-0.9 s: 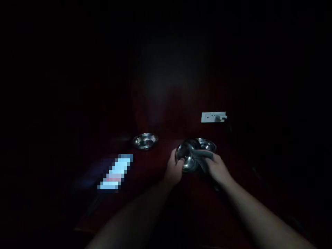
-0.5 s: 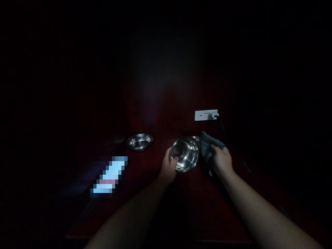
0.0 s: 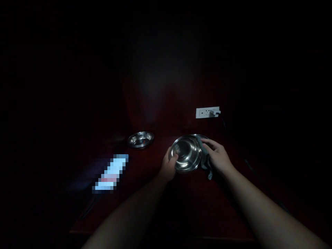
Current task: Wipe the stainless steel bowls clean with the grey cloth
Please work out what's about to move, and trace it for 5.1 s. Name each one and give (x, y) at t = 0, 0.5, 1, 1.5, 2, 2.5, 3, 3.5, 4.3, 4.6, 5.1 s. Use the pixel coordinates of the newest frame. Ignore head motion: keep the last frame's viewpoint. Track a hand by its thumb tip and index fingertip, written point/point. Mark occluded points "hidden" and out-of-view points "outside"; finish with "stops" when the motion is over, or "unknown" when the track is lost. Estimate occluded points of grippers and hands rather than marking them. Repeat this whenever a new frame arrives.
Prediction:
stainless steel bowl: (186, 154) (189, 152) (187, 153) (191, 153) (187, 153) (189, 159) (189, 153) (186, 152) (191, 154) (194, 157) (196, 163)
left hand: (178, 154)/(179, 148) (187, 160)/(183, 145) (183, 159)/(181, 147) (187, 161)/(179, 141) (182, 158)/(180, 146) (182, 162)/(184, 146) (185, 161)/(180, 146) (182, 161)/(178, 145) (189, 167)/(182, 143) (189, 170)/(187, 147) (195, 173)/(192, 147)
right hand: (202, 144)/(200, 141) (205, 143)/(208, 147) (203, 145)/(206, 145) (206, 144)/(213, 148) (203, 145)/(208, 148) (200, 148)/(201, 147) (205, 145)/(211, 148) (205, 147)/(205, 146) (205, 144)/(206, 146) stops

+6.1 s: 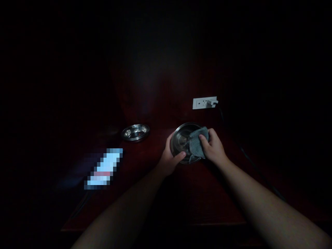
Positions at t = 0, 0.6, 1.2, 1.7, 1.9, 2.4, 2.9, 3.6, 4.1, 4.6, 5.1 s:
stainless steel bowl: (187, 143) (190, 143) (183, 144) (185, 141) (184, 142) (182, 140) (182, 141) (186, 143) (187, 143) (189, 146) (190, 154)
left hand: (186, 153)/(178, 133) (188, 158)/(179, 134) (179, 152)/(176, 143) (184, 152)/(173, 134) (183, 151)/(173, 134) (178, 148)/(172, 136) (178, 150)/(174, 136) (185, 153)/(177, 136) (180, 154)/(177, 137) (184, 157)/(182, 137) (183, 155)/(185, 141)

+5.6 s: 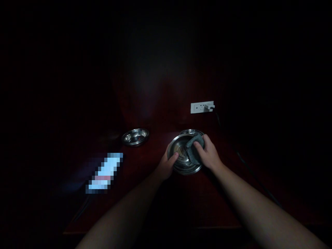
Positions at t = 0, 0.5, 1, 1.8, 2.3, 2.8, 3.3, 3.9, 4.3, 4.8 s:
left hand: (179, 153)/(178, 143) (185, 161)/(183, 142) (180, 155)/(180, 143) (183, 164)/(179, 143) (187, 162)/(176, 141) (183, 164)/(181, 140) (183, 162)/(177, 140) (182, 158)/(182, 149) (179, 158)/(178, 148) (181, 162)/(184, 152)
right hand: (195, 142)/(198, 144) (191, 145)/(195, 142) (196, 143)/(197, 145) (196, 141)/(203, 144) (197, 139)/(201, 143) (197, 141)/(203, 144) (195, 142)/(202, 144) (197, 140)/(200, 141) (197, 140)/(196, 139) (201, 139)/(201, 139)

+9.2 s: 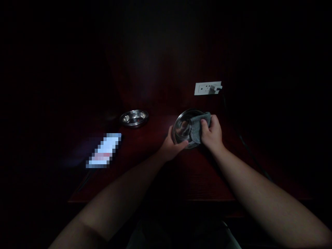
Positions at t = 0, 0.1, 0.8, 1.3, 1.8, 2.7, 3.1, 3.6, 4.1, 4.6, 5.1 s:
stainless steel bowl: (189, 129) (189, 127) (187, 129) (188, 127) (187, 127) (188, 128) (187, 128) (187, 129) (188, 133) (189, 137) (189, 131)
grey cloth: (199, 128) (200, 127) (199, 128) (200, 127) (199, 127) (199, 128) (199, 128) (193, 132) (196, 130) stops
left hand: (188, 143)/(185, 126) (189, 142)/(182, 123) (182, 142)/(185, 131) (188, 141)/(178, 120) (185, 140)/(180, 121) (186, 141)/(181, 122) (185, 141)/(181, 122) (185, 139)/(176, 118) (187, 144)/(182, 120) (187, 147)/(185, 121) (189, 144)/(178, 118)
right hand: (203, 120)/(203, 121) (204, 120)/(204, 121) (204, 121)/(204, 120) (205, 120)/(205, 120) (204, 120)/(205, 121) (204, 121)/(205, 121) (203, 121)/(204, 122) (197, 122)/(196, 122) (199, 122)/(199, 122) stops

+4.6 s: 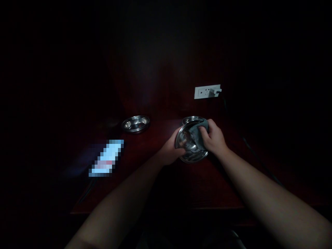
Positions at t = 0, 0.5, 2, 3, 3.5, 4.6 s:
stainless steel bowl: (191, 142) (192, 136) (188, 135) stops
left hand: (191, 152)/(187, 126) (192, 149)/(179, 124) (187, 148)/(177, 123) (184, 146)/(177, 127) (186, 145)/(175, 124) (186, 147)/(176, 127)
right hand: (200, 127)/(201, 129) (201, 125)/(201, 126) (204, 123)/(201, 121) (199, 127)/(202, 126) (199, 127)/(203, 130) (199, 129)/(197, 132)

